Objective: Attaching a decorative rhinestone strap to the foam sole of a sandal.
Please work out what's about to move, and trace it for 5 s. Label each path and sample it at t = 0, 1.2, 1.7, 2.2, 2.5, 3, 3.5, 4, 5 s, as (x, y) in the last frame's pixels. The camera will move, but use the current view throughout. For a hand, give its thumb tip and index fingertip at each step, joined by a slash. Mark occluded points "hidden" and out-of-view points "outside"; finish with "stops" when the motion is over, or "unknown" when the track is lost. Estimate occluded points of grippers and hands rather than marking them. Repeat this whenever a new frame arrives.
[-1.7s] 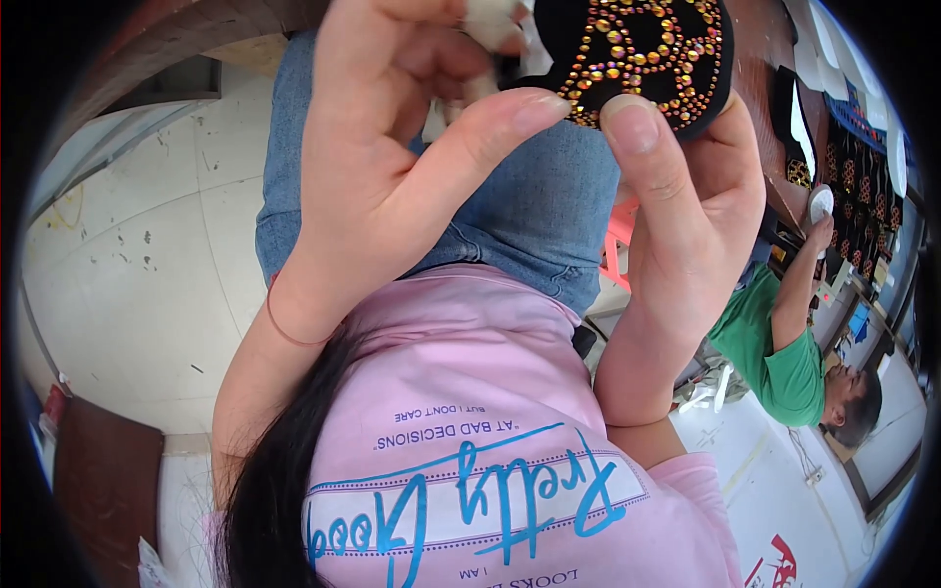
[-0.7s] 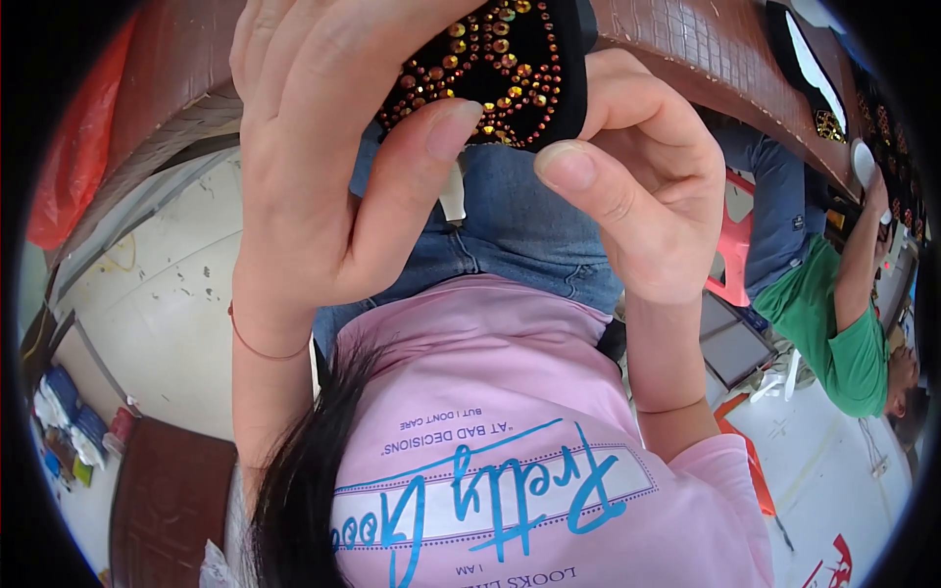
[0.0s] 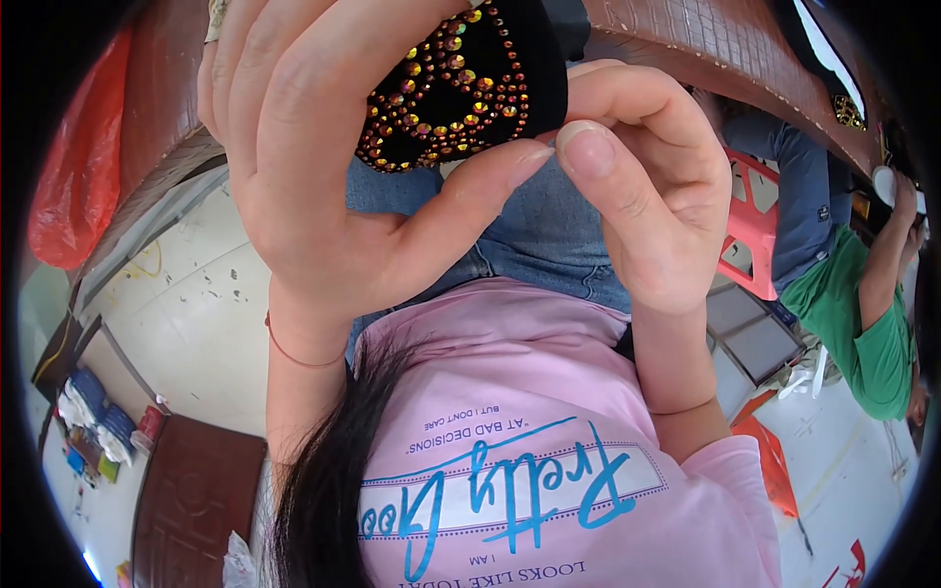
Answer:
black rhinestone strap: (459, 85) (455, 75) (463, 68) (442, 68) (426, 88) (433, 97) (430, 122) (418, 159) (409, 150)
left hand: (528, 122)/outside (507, 110)/outside (504, 108)/outside (465, 113)/outside (453, 141)/outside (425, 149)/(410, 23) (416, 185)/(396, 82) (417, 237)/(397, 140) (419, 208)/(391, 111)
right hand: (576, 152)/(547, 100) (544, 146)/(551, 85) (531, 129)/(557, 83) (517, 125)/(538, 74) (506, 140)/(505, 79) (514, 159)/(499, 106) (505, 174)/(501, 124) (497, 185)/(486, 135) (549, 146)/(531, 112)

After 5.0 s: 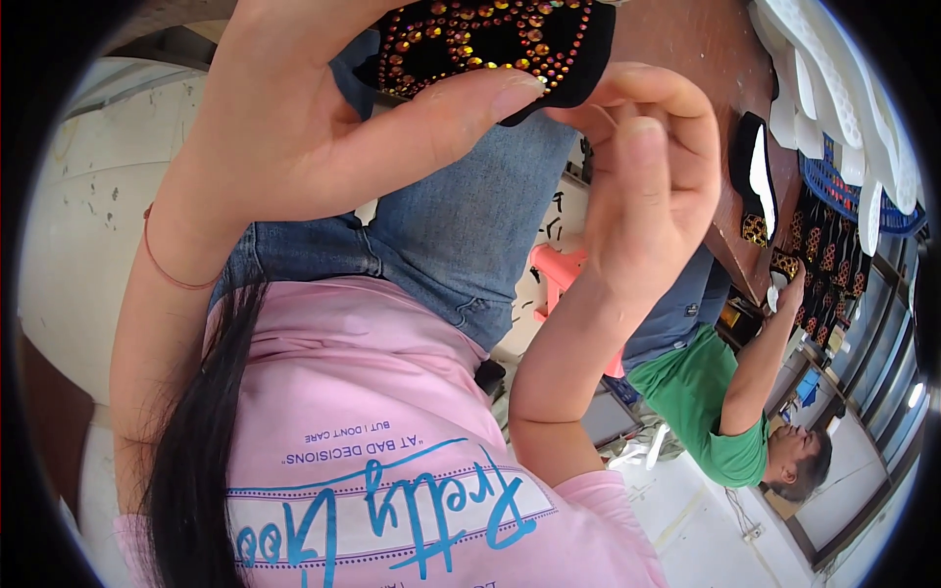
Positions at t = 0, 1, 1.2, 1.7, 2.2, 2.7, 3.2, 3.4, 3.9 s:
black rhinestone strap: (493, 41) (511, 23) (508, 25) (505, 50) (514, 38) (498, 19) (498, 44) (508, 52) (501, 84)
left hand: (464, 98)/outside (521, 89)/outside (525, 94)/outside (508, 110)/outside (510, 104)/outside (510, 84)/outside (466, 109)/(509, 3) (417, 123)/(481, 25) (425, 167)/(485, 65)
right hand: (624, 121)/(622, 87) (599, 96)/(605, 63) (598, 93)/(599, 59) (593, 122)/(590, 92) (592, 112)/(599, 73) (567, 74)/(578, 40) (556, 113)/(580, 55) (555, 112)/(582, 54) (543, 132)/(572, 96)

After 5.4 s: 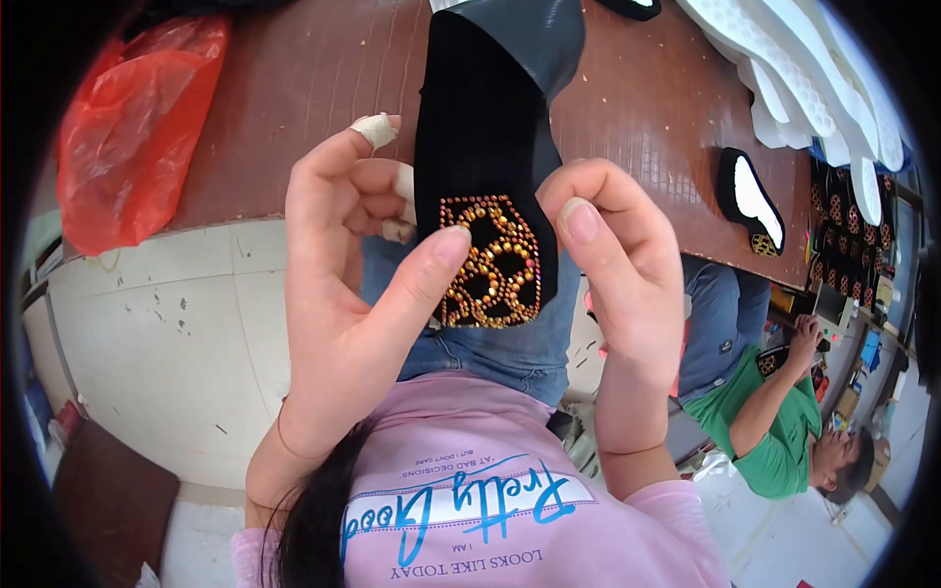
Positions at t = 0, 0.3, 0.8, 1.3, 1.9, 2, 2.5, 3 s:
black rhinestone strap: (488, 191) (485, 148) (488, 111) (486, 120) (483, 126) (486, 122) (505, 96) (504, 137)
white foam sole: (445, 4) outside outside outside (439, 0) outside outside outside
left hand: (457, 245)/(384, 125) (449, 205)/(414, 115) (464, 152)/(443, 83) (445, 148)/(442, 100) (425, 135)/(429, 117) (425, 128)/(433, 109) (425, 64)/outside (459, 89)/outside
right hand: (555, 219)/(550, 209) (536, 201)/(538, 180) (513, 155)/(527, 140) (525, 148)/(534, 134) (520, 146)/(530, 148) (524, 141)/(534, 141) (609, 90)/(654, 39) (781, 227)/(735, 19)

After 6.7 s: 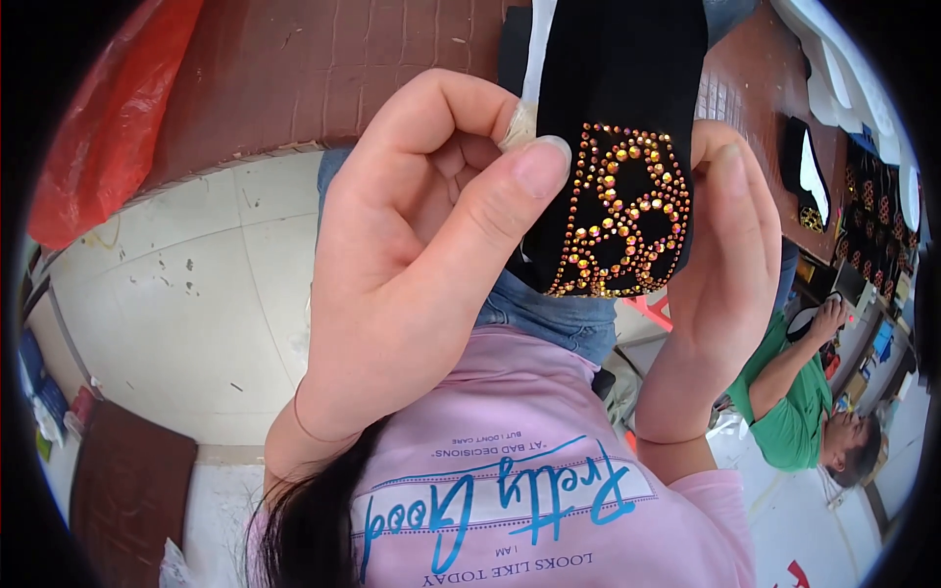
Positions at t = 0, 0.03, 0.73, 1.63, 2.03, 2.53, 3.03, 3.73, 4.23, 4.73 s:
black rhinestone strap: (617, 162) (618, 165) (627, 203) (600, 208) (602, 224) (613, 184) (614, 175) (619, 160) (611, 216) (698, 240)
white foam sole: (538, 51) (539, 55) hidden hidden hidden (540, 95) (550, 85) (549, 59) (551, 173) (706, 114)
left hand: (529, 150)/(554, 113) (532, 152)/(557, 117) (531, 214)/(552, 150) (475, 229)/(513, 157) (499, 221)/(517, 155) (523, 167)/(541, 146) (557, 167)/(551, 164) (562, 98)/(539, 77) (474, 244)/(463, 190) (582, 314)/(565, 252)
right hand: (702, 153)/(675, 147) (707, 157)/(671, 149) (706, 216)/(675, 198) (690, 240)/(654, 209) (687, 255)/(657, 220) (698, 204)/(660, 167) (681, 166)/(643, 154) (678, 138)/(635, 107) (676, 274)/(725, 200) (760, 224)/(798, 153)

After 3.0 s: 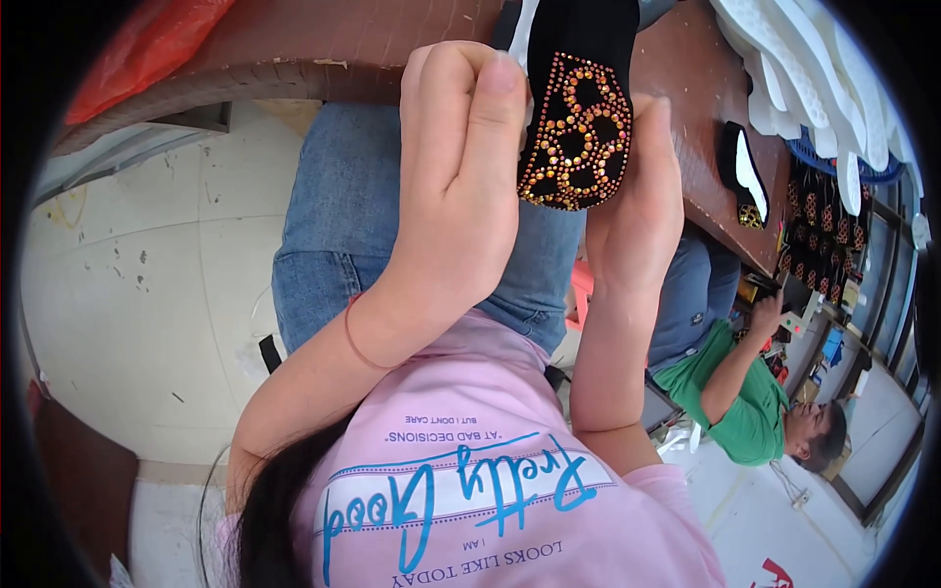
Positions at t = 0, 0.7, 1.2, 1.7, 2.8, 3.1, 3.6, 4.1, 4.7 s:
black rhinestone strap: (578, 110) (581, 103) (580, 126) (660, 175) hidden hidden hidden hidden hidden
white foam sole: (522, 37) (526, 28) (522, 100) (660, 64) hidden hidden (911, 359) (891, 454) (906, 394)
left hand: (528, 86)/(520, 93) (536, 32)/(514, 28) (440, 164)/(434, 112) (556, 226)/(546, 114) unknown
right hand: (638, 110)/(602, 102) (635, 80)/(595, 65) (649, 171)/(683, 116) (717, 139)/(742, 98) unknown

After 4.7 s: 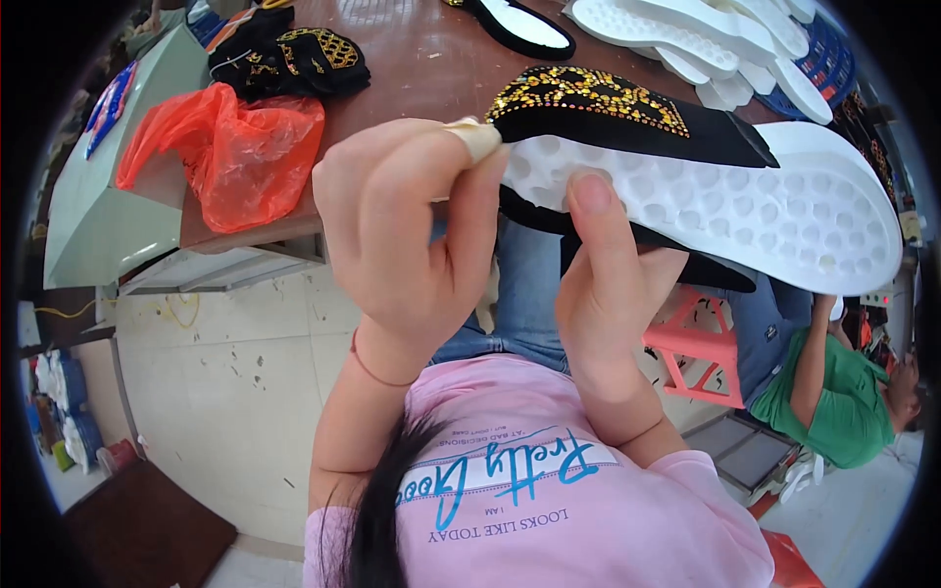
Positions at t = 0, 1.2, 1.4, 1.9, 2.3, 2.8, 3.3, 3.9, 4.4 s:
black rhinestone strap: (610, 115) (621, 136) (616, 127) (630, 116) (579, 166) (605, 196) (636, 190) (618, 181) (602, 182)
white foam sole: (713, 206) (728, 237) (737, 229) (732, 207) (683, 207) (722, 216) (714, 159) (668, 211) (639, 175)
left hand: (496, 157)/(479, 140) (505, 201)/(494, 151) (467, 190)/(483, 163) (491, 217)/(484, 113) (445, 206)/(511, 61) (533, 246)/(543, 119) (546, 290)/(556, 200) (524, 288)/(505, 255) (541, 250)/(515, 186)
right hand: (580, 197)/(635, 134) (576, 221)/(635, 156) (576, 224)/(641, 154) (581, 228)/(647, 136) (607, 231)/(601, 143) (621, 251)/(599, 166) (630, 248)/(593, 162) (635, 230)/(602, 152) (630, 216)/(571, 141)

